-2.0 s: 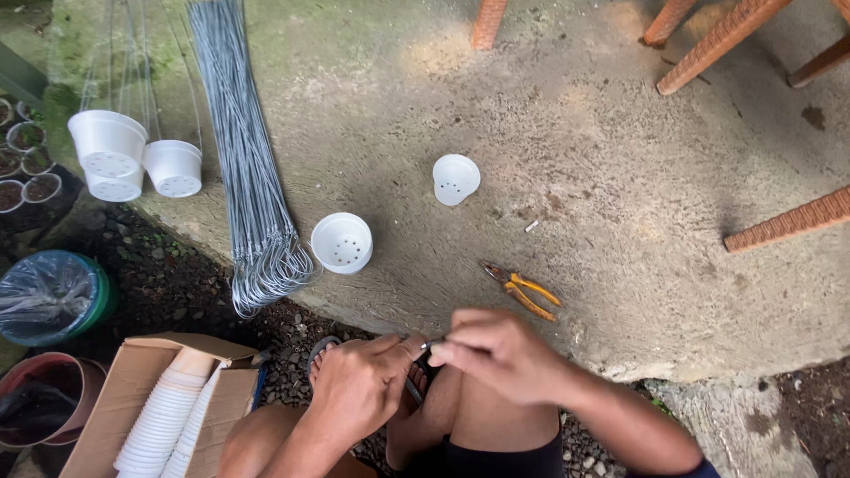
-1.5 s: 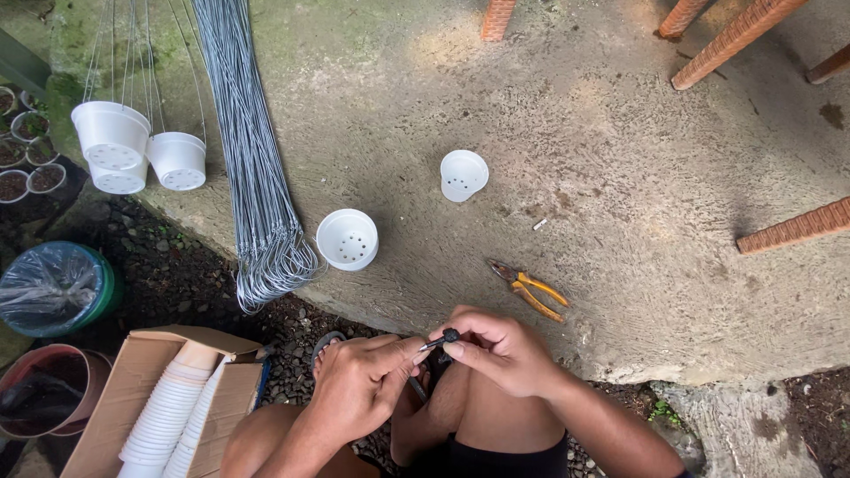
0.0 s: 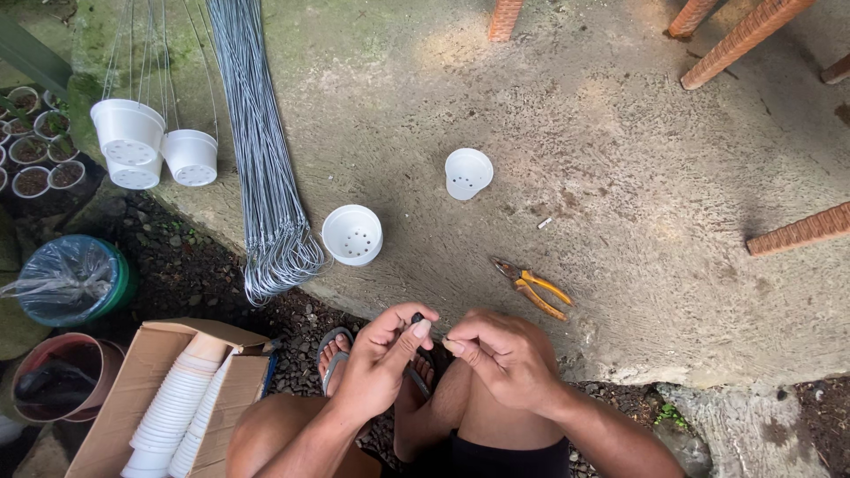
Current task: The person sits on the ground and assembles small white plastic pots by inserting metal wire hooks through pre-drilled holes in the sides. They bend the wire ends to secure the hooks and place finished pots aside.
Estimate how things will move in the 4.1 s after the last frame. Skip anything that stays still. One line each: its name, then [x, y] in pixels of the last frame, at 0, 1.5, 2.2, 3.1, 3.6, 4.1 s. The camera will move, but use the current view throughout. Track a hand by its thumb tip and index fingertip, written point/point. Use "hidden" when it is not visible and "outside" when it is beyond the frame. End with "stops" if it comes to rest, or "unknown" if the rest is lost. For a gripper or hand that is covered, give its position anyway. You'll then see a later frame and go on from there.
small metal tool with black handle: [426, 327] [438, 333] [425, 313] [446, 397] [612, 390] [708, 329]
left hand: [424, 329]/[435, 319] [431, 342]/[431, 334] [424, 319]/[424, 312] [455, 416]/[454, 393] [440, 331]/[431, 308] [332, 235]/[327, 226]
right hand: [450, 345]/[453, 340] [451, 331]/[451, 324] [445, 317]/[448, 309] [465, 409]/[456, 399] [615, 394]/[600, 395] [706, 334]/[694, 318]

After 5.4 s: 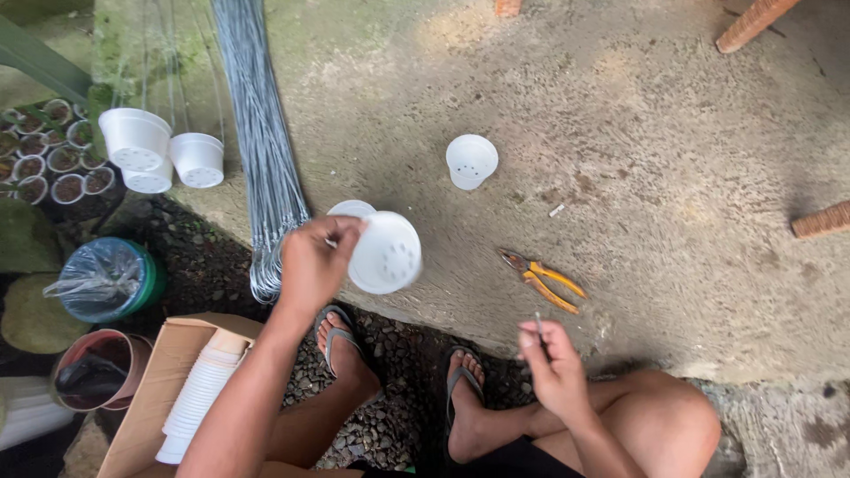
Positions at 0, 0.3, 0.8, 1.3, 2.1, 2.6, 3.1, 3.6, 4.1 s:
small metal tool with black handle: [541, 336] [457, 350] [452, 347] [391, 392] [305, 437] [294, 413] [278, 423] [303, 429] [346, 446]
small white plastic pot: [384, 252] [432, 343] [411, 351] [386, 348] [291, 393] [283, 373] [264, 382] [281, 394] [328, 410]
left hand: [356, 228]/[357, 226] [417, 310]/[418, 307] [423, 379]/[423, 361] [386, 396]/[384, 374] [306, 441]/[295, 416] [294, 418]/[285, 395] [282, 431]/[268, 413] [303, 439]/[290, 425] [350, 452]/[335, 433]
right hand: [525, 339]/[522, 325] [455, 366]/[451, 341] [452, 360]/[450, 331] [399, 400]/[397, 384] [313, 436]/[307, 425] [301, 415]/[300, 405] [286, 422]/[278, 412] [314, 428]/[306, 418] [354, 445]/[347, 435]

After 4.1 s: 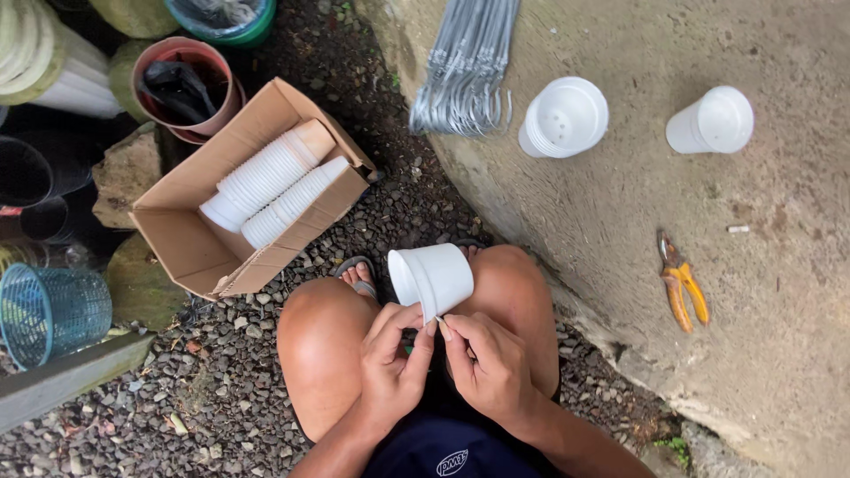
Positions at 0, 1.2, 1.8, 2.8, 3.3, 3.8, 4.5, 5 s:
right hand: [448, 326]/[451, 315] [442, 334]/[446, 324] [441, 343]/[446, 335] [441, 332]/[448, 326] [442, 336]/[445, 327] [441, 344]/[447, 338] [443, 338]/[447, 335] [446, 332]/[445, 330]

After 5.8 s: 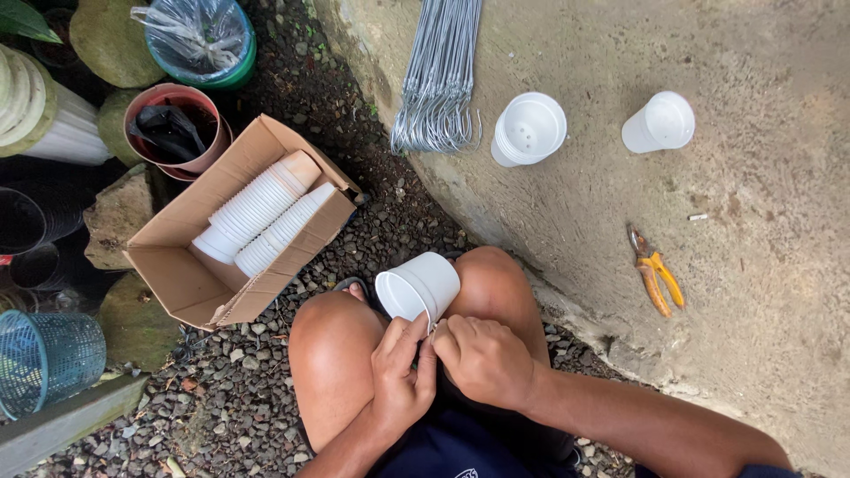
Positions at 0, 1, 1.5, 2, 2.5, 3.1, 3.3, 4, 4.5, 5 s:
small metal tool with black handle: [433, 328] [437, 324] [440, 323] [439, 322] [436, 321] hidden hidden hidden [448, 319] [458, 313]
left hand: [428, 338]/[429, 310] [429, 334]/[429, 309] [431, 335]/[428, 312] [434, 334]/[433, 310] [434, 338]/[431, 310] [435, 338]/[433, 308] [430, 338]/[429, 306] [432, 340]/[429, 308] [439, 335]/[440, 304] [456, 334]/[445, 297]
right hand: [445, 347]/[448, 338] [443, 323]/[442, 329] [454, 341]/[455, 316] [448, 328]/[454, 333] [450, 343]/[456, 333] [452, 341]/[460, 330] [447, 334]/[455, 329] [450, 337]/[457, 330] [451, 312]/[448, 322] [482, 335]/[471, 298]

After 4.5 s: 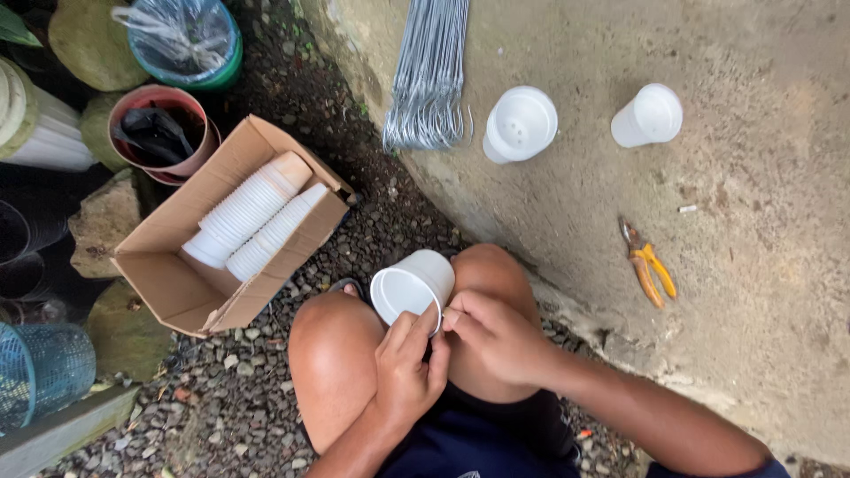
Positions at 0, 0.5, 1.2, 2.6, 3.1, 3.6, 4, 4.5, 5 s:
small metal tool with black handle: [445, 316] [455, 310] [447, 304] [442, 318] [446, 322] [436, 336] [442, 333] [429, 286] [503, 293]
small white plastic pot: [412, 289] [413, 299] [408, 295] [421, 293] [421, 295] [415, 274] [410, 272] [395, 278] [442, 323]
left hand: [437, 333]/[436, 302] [453, 331]/[441, 294] [445, 321]/[436, 290] [438, 329]/[435, 298] [438, 337]/[440, 300] [408, 320]/[410, 292] [407, 323]/[424, 291] [412, 313]/[421, 277] [419, 342]/[424, 312]
right hand: [448, 309]/[445, 319] [480, 331]/[467, 294] [466, 321]/[462, 302] [453, 333]/[462, 328] [456, 317]/[458, 342] [468, 309]/[439, 327] [451, 308]/[424, 332] [441, 308]/[448, 308] [508, 305]/[496, 306]

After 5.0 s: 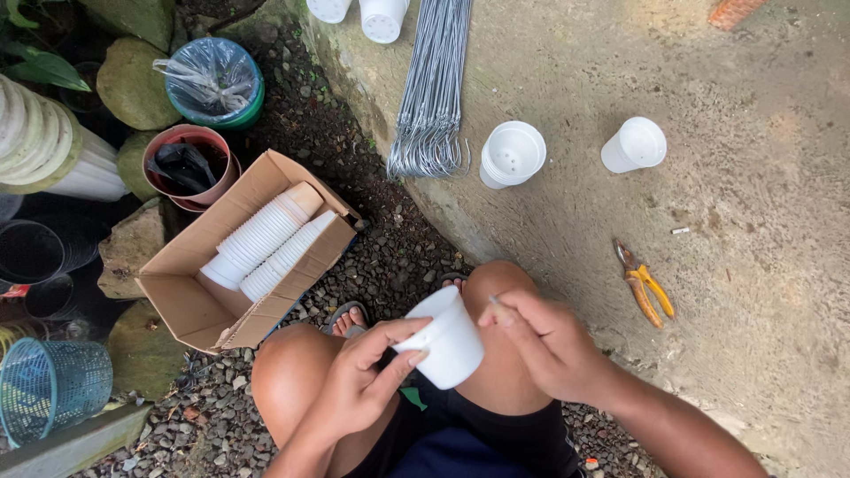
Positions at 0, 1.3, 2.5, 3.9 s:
small metal tool with black handle: [498, 307] [440, 331] [432, 322] [500, 311]
small white plastic pot: [441, 337] [419, 296] [407, 291] [440, 338]
left hand: [418, 355]/[423, 326] [425, 335]/[429, 311] [423, 331]/[428, 305] [398, 336]/[403, 299]
right hand: [503, 318]/[492, 320] [443, 342]/[449, 329] [441, 334]/[440, 320] [480, 328]/[481, 319]

